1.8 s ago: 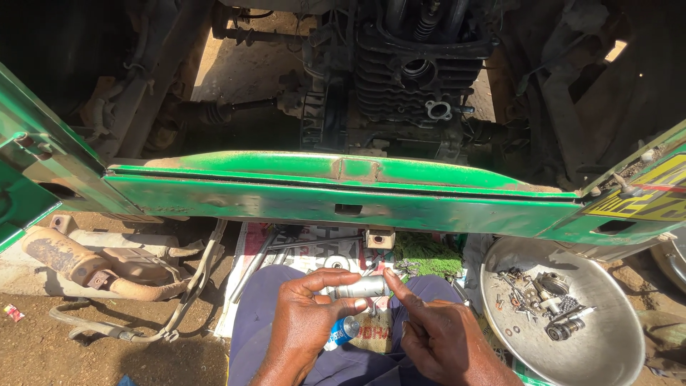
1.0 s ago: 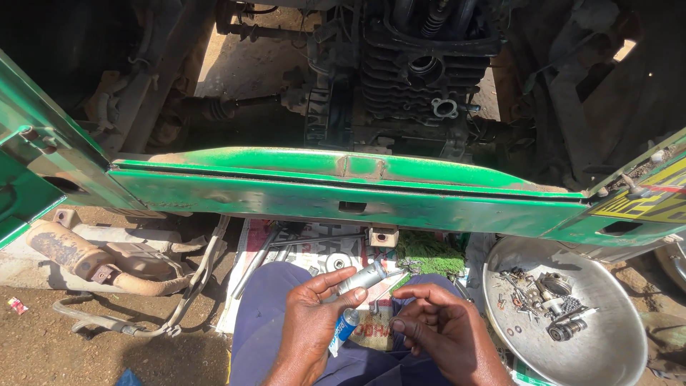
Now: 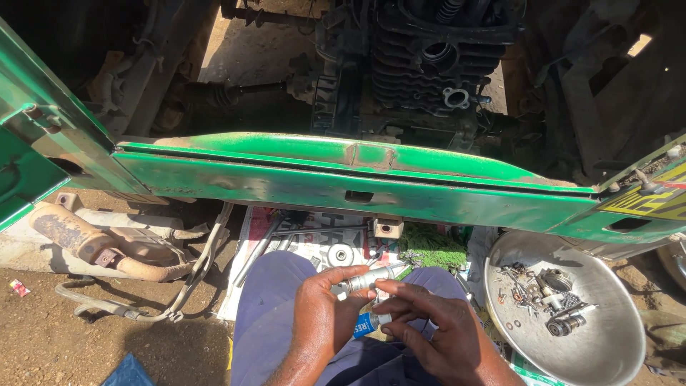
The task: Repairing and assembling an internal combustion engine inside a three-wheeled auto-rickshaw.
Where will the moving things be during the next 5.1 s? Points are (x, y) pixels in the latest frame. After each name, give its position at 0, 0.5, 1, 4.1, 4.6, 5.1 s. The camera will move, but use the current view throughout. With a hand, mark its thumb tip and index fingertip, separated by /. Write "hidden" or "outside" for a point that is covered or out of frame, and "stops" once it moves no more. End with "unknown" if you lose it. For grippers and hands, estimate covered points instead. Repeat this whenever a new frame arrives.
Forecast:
silver cylindrical metal sleeve: (364, 281) (364, 292) (365, 283) hidden (474, 170) (494, 108)
thin green wire: hidden hidden hidden (475, 56) outside (494, 58)
left hand: (375, 295)/(367, 274) (378, 300)/(374, 276) (370, 294)/(367, 271) (477, 34)/(456, 17) outside (493, 33)/(472, 4)
right hand: (399, 327)/(386, 276) (382, 313)/(376, 275) (381, 316)/(380, 280) unknown

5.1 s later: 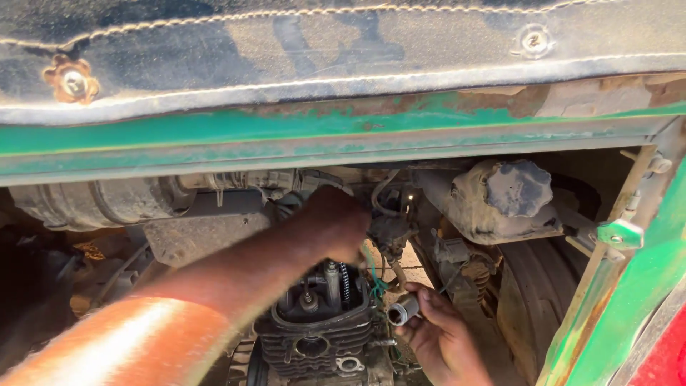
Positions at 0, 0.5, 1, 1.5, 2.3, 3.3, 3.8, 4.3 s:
silver cylindrical metal sleeve: (404, 309) (394, 322) (428, 272) (412, 265) (393, 265) (380, 271) (378, 273) hidden
thin green wire: (375, 279) (366, 265) (394, 244) (397, 236) (392, 245) (387, 251) (377, 252) (372, 247)
left hand: (365, 262)/(346, 241) (343, 282)/(343, 245) (349, 284)/(357, 252) (354, 267)/(356, 237) (354, 263)/(355, 247) (339, 268)/(345, 243) (333, 271)/(331, 242) (348, 274)/(329, 263)
right hand: (431, 295)/(414, 286) (395, 287)/(359, 277) (428, 253)/(402, 248) (420, 248)/(400, 232) (407, 247)/(396, 234) (400, 258)/(394, 254) (394, 261)/(390, 254) (378, 274)/(376, 263)

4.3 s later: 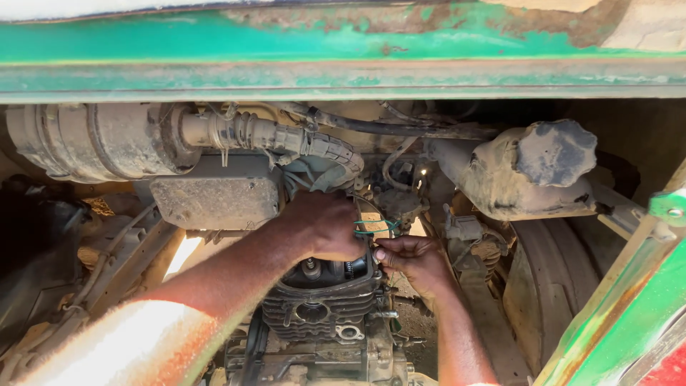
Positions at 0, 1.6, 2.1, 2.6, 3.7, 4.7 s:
thin green wire: (375, 227) (381, 240) stops
round steel block: hidden hidden outside hidden (421, 233) (413, 255)
right hand: (380, 256)/(378, 244) outside outside unknown

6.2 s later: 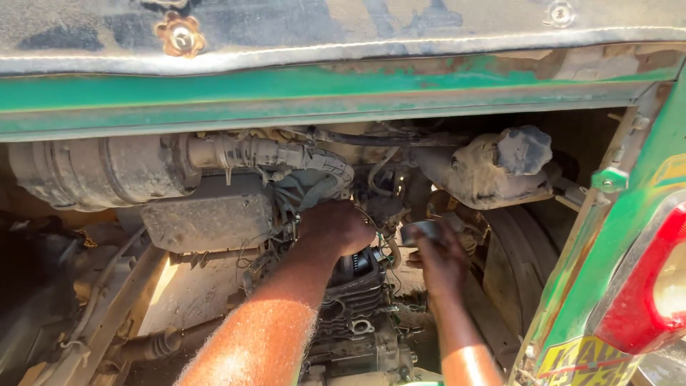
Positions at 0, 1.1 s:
round steel block: (421, 232) (404, 234)

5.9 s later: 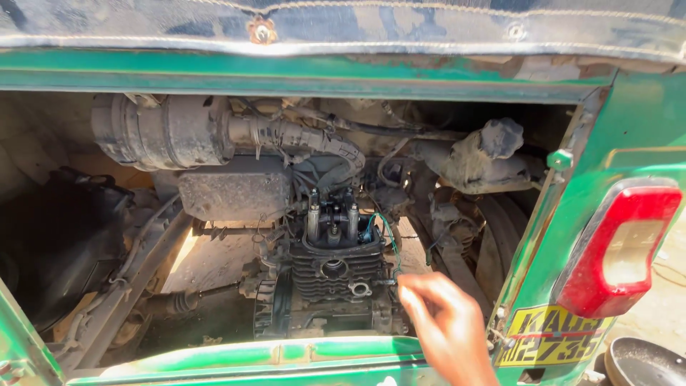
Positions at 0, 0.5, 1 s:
thin green wire: (379, 227) (370, 213) (445, 246)
right hand: (404, 297)/(401, 287) (370, 228)/(374, 231) (489, 265)/(477, 265)

